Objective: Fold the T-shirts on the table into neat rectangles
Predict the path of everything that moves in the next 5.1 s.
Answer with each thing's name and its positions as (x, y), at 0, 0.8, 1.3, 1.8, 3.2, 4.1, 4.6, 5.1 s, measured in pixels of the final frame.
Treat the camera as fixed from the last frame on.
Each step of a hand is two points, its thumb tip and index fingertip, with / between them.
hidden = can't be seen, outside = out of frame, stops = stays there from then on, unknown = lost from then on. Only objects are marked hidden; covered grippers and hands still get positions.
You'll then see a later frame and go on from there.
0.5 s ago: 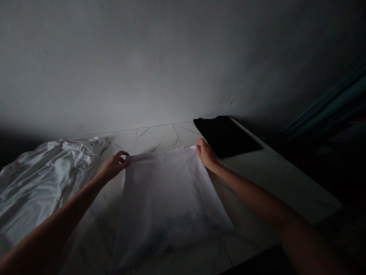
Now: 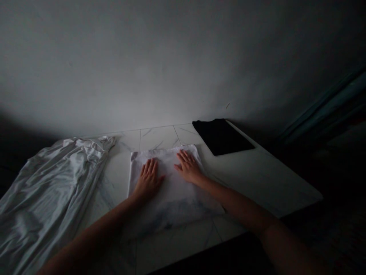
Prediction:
left hand: (162, 175)/(157, 161) (151, 166)/(148, 155) (157, 220)/(153, 199) (127, 227)/(123, 227) (157, 225)/(158, 202) (149, 164)/(153, 154) (135, 174)/(128, 169) (144, 174)/(141, 163)
right hand: (175, 164)/(177, 153) (179, 158)/(185, 150) (174, 205)/(177, 186) (216, 201)/(219, 203) (188, 216)/(187, 194) (177, 158)/(173, 150) unknown

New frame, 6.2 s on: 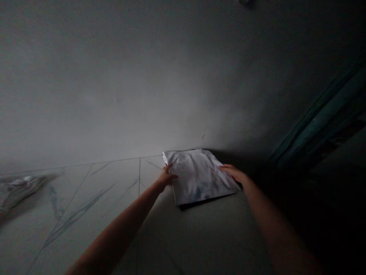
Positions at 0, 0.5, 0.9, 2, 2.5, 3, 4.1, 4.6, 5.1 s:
white T-shirt with small chest logo: (14, 195) (14, 195) (14, 195) (14, 195) (14, 195) (14, 195) hidden outside outside
left hand: (177, 177)/(172, 165) (175, 165)/(169, 152) (177, 182)/(171, 169) (187, 164)/(181, 156) (193, 190)/(187, 175) (146, 247)/(150, 217) (40, 233)/(56, 233) outside (60, 202)/(66, 194)
right hand: (218, 168)/(217, 169) (217, 163)/(216, 161) (222, 172)/(223, 172) (193, 158)/(197, 153) unknown

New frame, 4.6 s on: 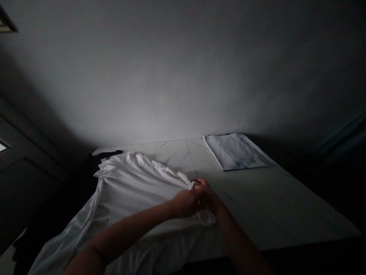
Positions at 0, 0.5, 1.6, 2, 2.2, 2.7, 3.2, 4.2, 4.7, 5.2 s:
white T-shirt with small chest logo: (129, 210) (148, 209) (165, 164) (175, 152) (174, 153) (173, 163) (170, 193) (169, 179) (172, 179) (173, 176)
left hand: (201, 202)/(204, 202) (150, 159)/(150, 156) (115, 101)/(110, 101) unknown

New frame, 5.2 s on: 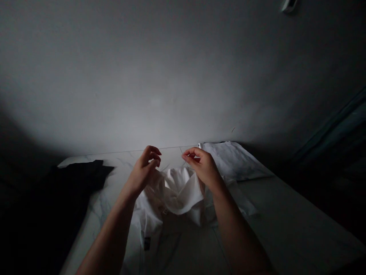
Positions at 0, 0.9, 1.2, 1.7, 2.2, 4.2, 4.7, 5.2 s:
white T-shirt with small chest logo: (177, 200) (178, 198) (178, 197) (177, 196) (174, 201) (187, 186) outside (158, 225)
left hand: (161, 164)/(161, 159) (173, 168)/(172, 170) (169, 170)/(173, 171) (170, 166)/(169, 165) (169, 161)/(166, 160) unknown
right hand: (181, 156)/(182, 158) (176, 169)/(178, 168) (174, 172)/(178, 169) (176, 165)/(175, 168) (172, 173)/(167, 171) (253, 105)/(259, 115) (342, 215)/(323, 203) (205, 149)/(214, 153)

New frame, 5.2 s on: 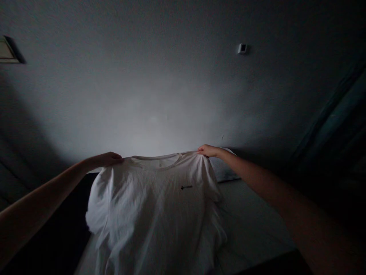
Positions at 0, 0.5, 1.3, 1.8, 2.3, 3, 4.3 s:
white T-shirt with small chest logo: (157, 218) (162, 212) (163, 205) (160, 197) (161, 193) (162, 179) (160, 189)
left hand: (125, 161)/(119, 167) (137, 167)/(135, 171) (142, 161)/(138, 162) (119, 211)/(115, 215) (129, 235)/(120, 237) (139, 187)/(133, 181) (120, 230)/(121, 233)
right hand: (193, 154)/(200, 157) (188, 163)/(189, 163) (184, 157)/(187, 156) (212, 182)/(212, 183) (209, 199)/(212, 201) (187, 168)/(189, 168) (198, 201)/(197, 201)

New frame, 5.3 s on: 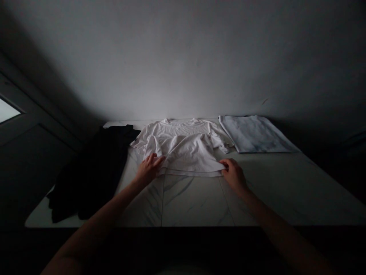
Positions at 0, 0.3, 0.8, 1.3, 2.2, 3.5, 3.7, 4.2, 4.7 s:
left hand: (157, 166)/(164, 159) (128, 163)/(135, 159) (161, 178)/(163, 174) (156, 174)/(165, 172) (140, 176)/(143, 168) (122, 173)/(122, 166) (121, 175)/(124, 170) unknown
right hand: (224, 169)/(219, 164) (252, 163)/(243, 156) (216, 174)/(210, 171) (213, 176)/(206, 176) (234, 177)/(227, 173) (249, 174)/(241, 170) (248, 175)/(238, 174) (248, 175)/(241, 173) (244, 168)/(238, 171)

